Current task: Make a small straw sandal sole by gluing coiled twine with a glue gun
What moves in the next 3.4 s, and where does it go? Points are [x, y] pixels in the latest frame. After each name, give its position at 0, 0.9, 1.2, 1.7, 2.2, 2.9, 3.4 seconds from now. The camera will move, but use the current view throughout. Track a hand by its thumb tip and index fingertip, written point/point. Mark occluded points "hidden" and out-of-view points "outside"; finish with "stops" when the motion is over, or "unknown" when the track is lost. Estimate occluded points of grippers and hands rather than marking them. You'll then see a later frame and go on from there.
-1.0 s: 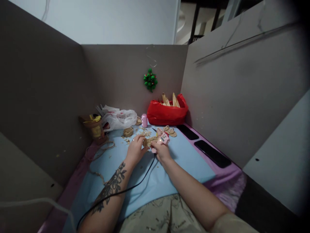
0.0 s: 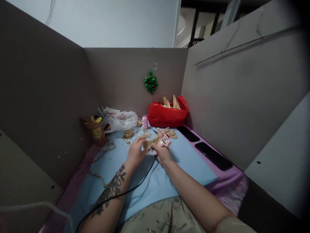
left hand: [148, 148]/[148, 144] [147, 148]/[148, 145] [148, 148]/[147, 142] [141, 141]/[137, 131] [132, 134]/[131, 138] [137, 138]/[133, 140] [137, 138]/[133, 135]

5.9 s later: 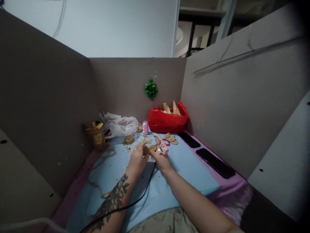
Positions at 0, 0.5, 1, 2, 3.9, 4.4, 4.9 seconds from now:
coiled twine sandal sole with trailing braid: [150, 150] [150, 150] [149, 150] [149, 148] [142, 149] stops
left hand: [145, 153]/[145, 144] [148, 155]/[148, 144] [147, 153]/[146, 144] [153, 152]/[152, 149] [151, 152]/[149, 153] [151, 153]/[150, 151] [150, 152]/[149, 149]

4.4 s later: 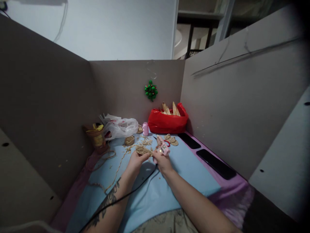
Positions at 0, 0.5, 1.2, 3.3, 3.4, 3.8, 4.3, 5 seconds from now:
pink glue gun: [163, 148] [165, 148] hidden [162, 148] [163, 147] [159, 154] stops
coiled twine sandal sole with trailing braid: [143, 150] [142, 149] [144, 151] [148, 156] [146, 153] [142, 150] stops
left hand: [151, 154]/[151, 152] [151, 153]/[150, 150] [152, 155]/[151, 151] [149, 154]/[149, 158] [147, 152]/[147, 156] [142, 148]/[143, 151] stops

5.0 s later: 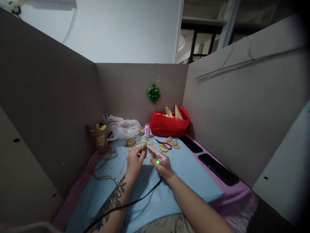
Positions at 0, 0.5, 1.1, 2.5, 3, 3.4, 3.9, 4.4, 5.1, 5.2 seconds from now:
pink glue gun: [159, 156] [159, 156] [158, 156] [157, 158] [157, 157] [166, 150] [166, 150] [162, 152] stops
coiled twine sandal sole with trailing braid: [144, 151] [144, 151] [144, 152] [143, 152] [143, 152] [149, 155] [153, 156] [152, 157] stops
left hand: [145, 150]/[145, 154] [145, 150]/[145, 154] [145, 151]/[145, 154] [143, 151]/[144, 155] [143, 151]/[145, 152] [148, 154]/[149, 158] [152, 161]/[151, 161] [144, 150]/[147, 146] [143, 153]/[147, 152] [143, 153]/[147, 152]
right hand: [152, 159]/[151, 157] [151, 159]/[150, 155] [151, 160]/[149, 154] [149, 162]/[147, 156] [150, 161]/[148, 158] [155, 152]/[158, 148] [154, 154]/[156, 148] [153, 156]/[159, 143] [153, 157]/[155, 151] [153, 157]/[156, 150]

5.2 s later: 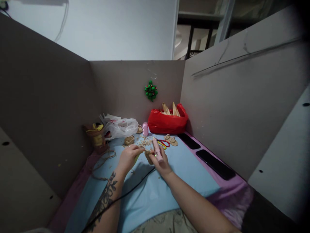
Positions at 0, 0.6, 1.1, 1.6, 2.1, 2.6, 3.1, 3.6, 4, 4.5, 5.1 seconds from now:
pink glue gun: [158, 151] [160, 148] [162, 148] stops
left hand: [140, 152]/[145, 151] [141, 152]/[145, 152] [143, 152]/[146, 153] [146, 153]/[148, 156] [147, 154]/[149, 158] [147, 155]/[147, 159] [146, 156]/[148, 157] [148, 155]/[150, 156] [147, 152]/[148, 154] [148, 156]/[147, 157] [147, 157]/[147, 158]
right hand: [151, 155]/[153, 148] [152, 154]/[155, 147] [152, 152]/[155, 148] [153, 151]/[155, 149] [153, 151]/[155, 150] [152, 151]/[155, 149] [152, 151]/[155, 148] [152, 151]/[155, 148] [153, 148]/[156, 146] [155, 148]/[155, 147] [154, 149]/[157, 143]

